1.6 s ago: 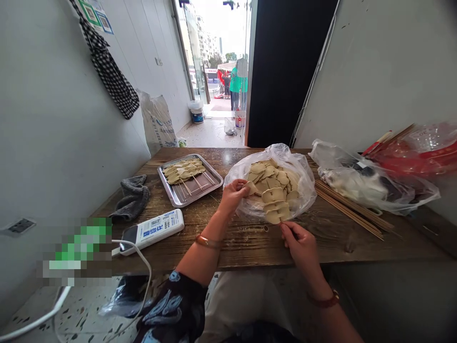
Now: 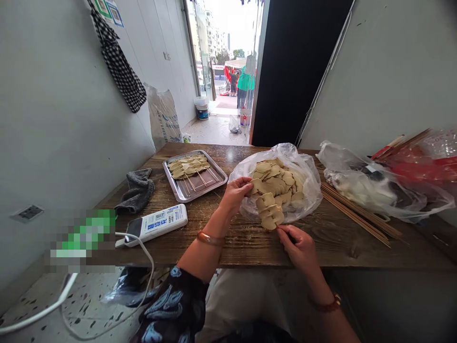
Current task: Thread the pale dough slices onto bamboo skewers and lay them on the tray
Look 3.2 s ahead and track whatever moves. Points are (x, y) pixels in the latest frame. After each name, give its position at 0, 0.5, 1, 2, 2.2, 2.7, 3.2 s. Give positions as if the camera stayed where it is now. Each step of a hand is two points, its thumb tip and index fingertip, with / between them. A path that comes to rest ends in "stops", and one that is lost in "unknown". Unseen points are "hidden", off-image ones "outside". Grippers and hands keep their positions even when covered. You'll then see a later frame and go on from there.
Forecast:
pale dough slice: (253, 184) (255, 187) (259, 188) (266, 193) (267, 192) (270, 191) (266, 194)
left hand: (256, 185)/(254, 183) (258, 186)/(255, 186) (257, 189)/(257, 186) (266, 192)/(260, 190) (267, 193)/(265, 190) (265, 188)/(270, 188) (267, 193)/(268, 191)

